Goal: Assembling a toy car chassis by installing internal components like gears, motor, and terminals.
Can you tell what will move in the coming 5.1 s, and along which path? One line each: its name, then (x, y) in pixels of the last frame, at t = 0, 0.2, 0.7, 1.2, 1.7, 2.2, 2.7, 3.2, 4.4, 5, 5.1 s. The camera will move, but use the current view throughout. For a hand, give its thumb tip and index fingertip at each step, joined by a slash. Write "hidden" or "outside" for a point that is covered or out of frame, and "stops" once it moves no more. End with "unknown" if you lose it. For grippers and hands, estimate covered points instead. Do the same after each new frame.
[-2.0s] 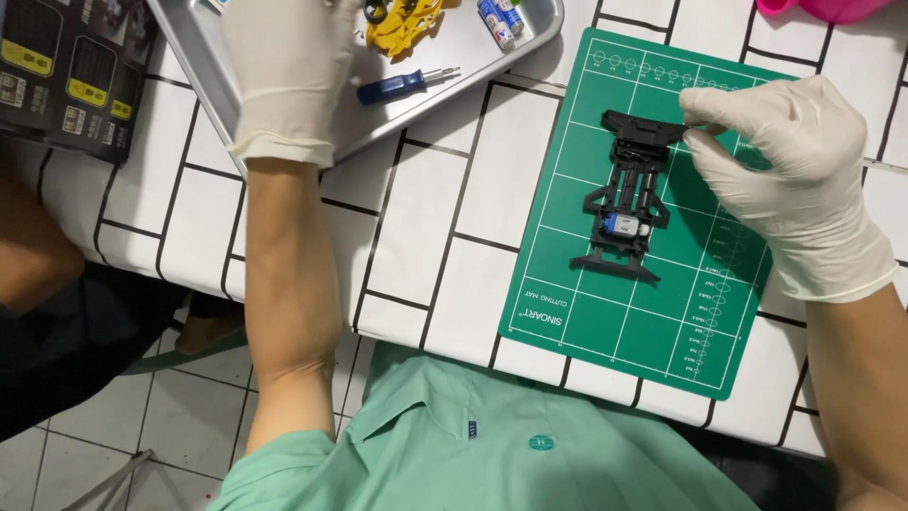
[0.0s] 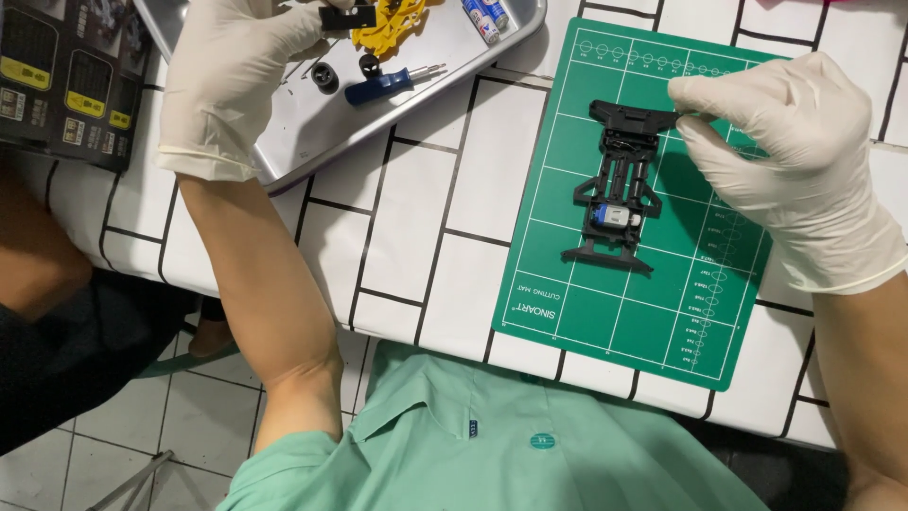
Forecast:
black plastic gear cover: (348, 17) (361, 2) (550, 64) (634, 141) (640, 121) (637, 130) stops
left hand: (343, 7)/outside (350, 6)/outside (550, 45)/(551, 39) (646, 120)/(645, 121) (623, 88)/(635, 80) (606, 181)/(625, 116) (600, 178)/(618, 125) (598, 152)/(616, 133) (603, 148)/(608, 135) (593, 137)/(620, 127) (581, 138)/(619, 128)
right hand: (696, 83)/(679, 89) (695, 83)/(677, 88) (688, 98)/(664, 101) (655, 109)/(647, 114) (659, 113)/(662, 112) (649, 145)/(651, 137) (649, 139)/(650, 140) (658, 137)/(649, 141) (653, 138)/(647, 141) (653, 139)/(646, 126) (655, 138)/(645, 129)

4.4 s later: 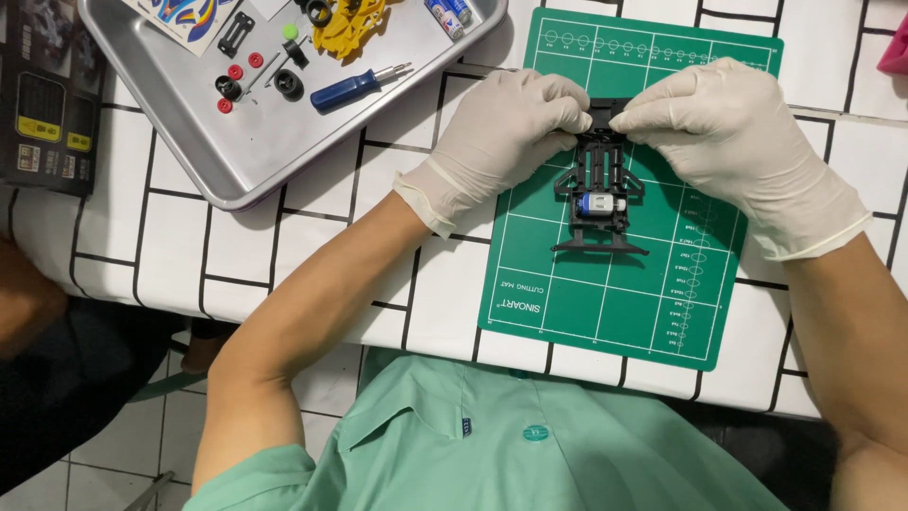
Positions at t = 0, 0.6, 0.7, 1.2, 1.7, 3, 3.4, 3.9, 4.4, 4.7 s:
black toy car chassis: (600, 176) (603, 175) (603, 174) (605, 174) (603, 167) (602, 163) (596, 158) stops
black plastic gear cover: (600, 116) (604, 114) (604, 113) (605, 113) (610, 107) (617, 99) (609, 95) (610, 103) stops
left hand: (575, 137)/(578, 124) (565, 126)/(590, 115) (553, 128)/(590, 116) (583, 121)/(587, 111) (555, 126)/(585, 77) (598, 116)/(591, 80) (588, 108)/(587, 68) (587, 109)/(584, 72) (587, 111)/(585, 68) (586, 114)/(571, 54)
right hand: (624, 124)/(618, 127) (625, 124)/(617, 112) (626, 124)/(616, 115) (624, 126)/(618, 116) (646, 102)/(640, 85) (637, 123)/(645, 83) (632, 126)/(641, 45) (614, 130)/(608, 70) (623, 115)/(615, 73) (622, 120)/(613, 79)

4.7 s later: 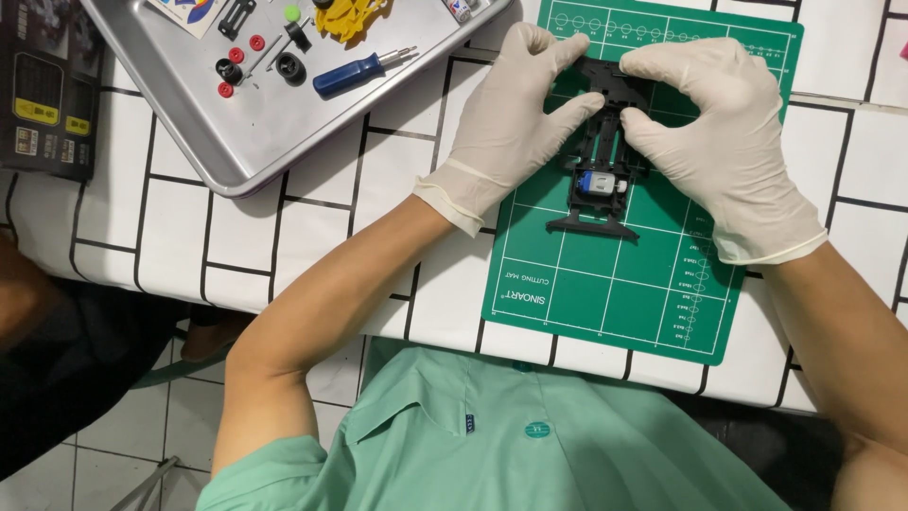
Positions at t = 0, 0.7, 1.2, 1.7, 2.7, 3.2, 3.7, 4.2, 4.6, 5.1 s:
left hand: (596, 102)/(583, 39) (595, 105)/(583, 54) (595, 105)/(584, 53) (595, 97)/(586, 46) (548, 59)/(555, 1) outside outside outside outside (294, 28)/(299, 16)
right hand: (634, 107)/(627, 64) (630, 110)/(623, 75) (630, 114)/(622, 76) (661, 75)/(660, 25) (699, 59)/outside (700, 62)/outside (702, 62)/outside (700, 62)/outside (699, 61)/outside (697, 61)/outside

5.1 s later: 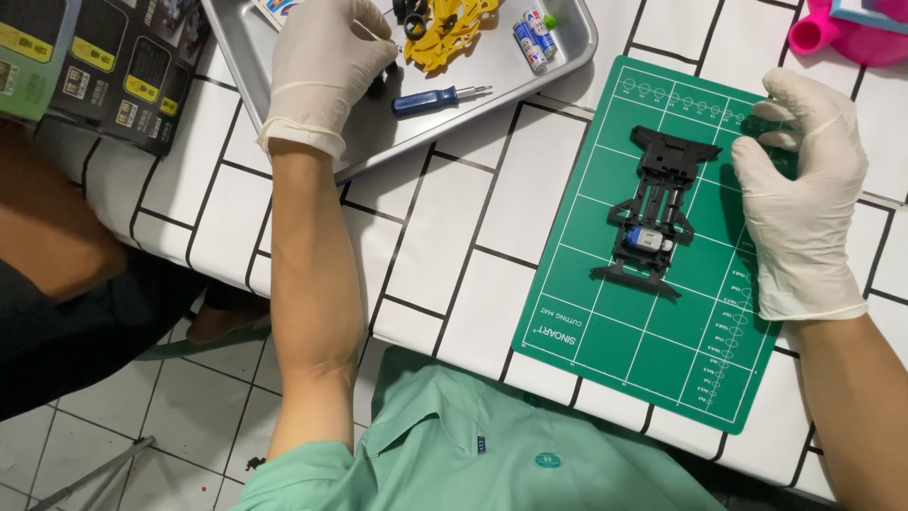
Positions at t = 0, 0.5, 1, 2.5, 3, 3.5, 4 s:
black toy wheel: hidden hidden hidden (415, 16) (577, 89) hidden hidden
left hand: (382, 53)/(388, 43) (360, 56)/(378, 19) (355, 40)/(381, 22) (404, 29)/(400, 26) (566, 95)/(595, 60) (661, 173)/(665, 152) (678, 191)/(664, 181)
right hand: (751, 142)/(773, 79) (750, 142)/(770, 79) (753, 143)/(771, 81) (757, 143)/(777, 78) (786, 139)/(802, 85) (671, 185)/(714, 148) (662, 185)/(681, 164)

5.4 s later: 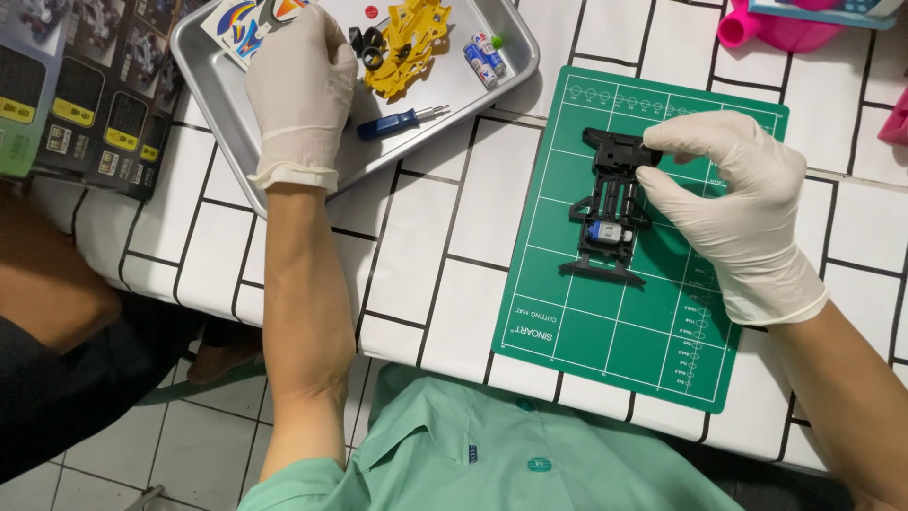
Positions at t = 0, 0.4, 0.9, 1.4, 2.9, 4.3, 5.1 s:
black toy wheel: (651, 153) (657, 151) (669, 166) (665, 176) (666, 180) (655, 190) (659, 195)
thin metal axle: hidden (532, 89) (633, 164) (639, 168) (639, 174) (633, 181) (633, 186)
left hand: (333, 47)/(333, 50) (521, 97)/(529, 81) (610, 164)/(624, 143) (613, 165)/(621, 165) (628, 164)/(621, 163) (611, 165)/(615, 173) (610, 172)/(615, 183)
right hand: (644, 152)/(655, 140) (642, 163)/(662, 130) (658, 177)/(670, 142) (657, 188)/(672, 155) (666, 182)/(668, 160) (660, 187)/(655, 178) (644, 196)/(659, 180)

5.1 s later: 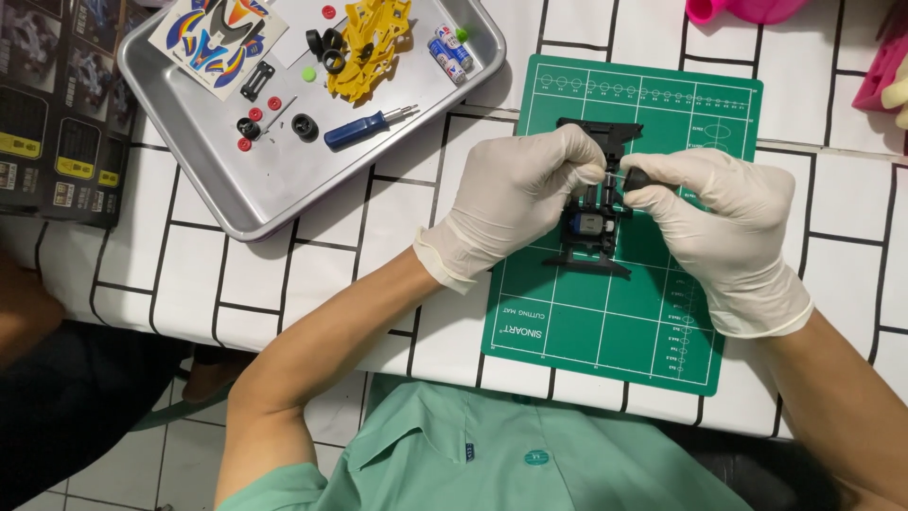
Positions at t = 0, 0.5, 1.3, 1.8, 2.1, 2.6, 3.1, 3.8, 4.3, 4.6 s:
black toy wheel: (637, 180) (641, 174) (633, 183) (647, 165) (664, 155) (655, 170) (652, 172) stops
thin metal axle: (609, 175) (612, 167) (607, 174) (612, 163) (618, 153) (615, 172) stops
left hand: (585, 161)/(591, 172) (587, 157)/(590, 169) (591, 165)/(592, 174) (609, 180)/(607, 144) (605, 177)/(603, 138) (593, 171)/(580, 174) (592, 173)/(576, 176) stops
right hand: (622, 182)/(636, 164) (617, 182)/(642, 147) (610, 187)/(631, 163) (627, 174)/(648, 146) (641, 160)/(663, 134) (635, 174)/(639, 149) (633, 178)/(639, 153) (626, 182)/(640, 156) stops

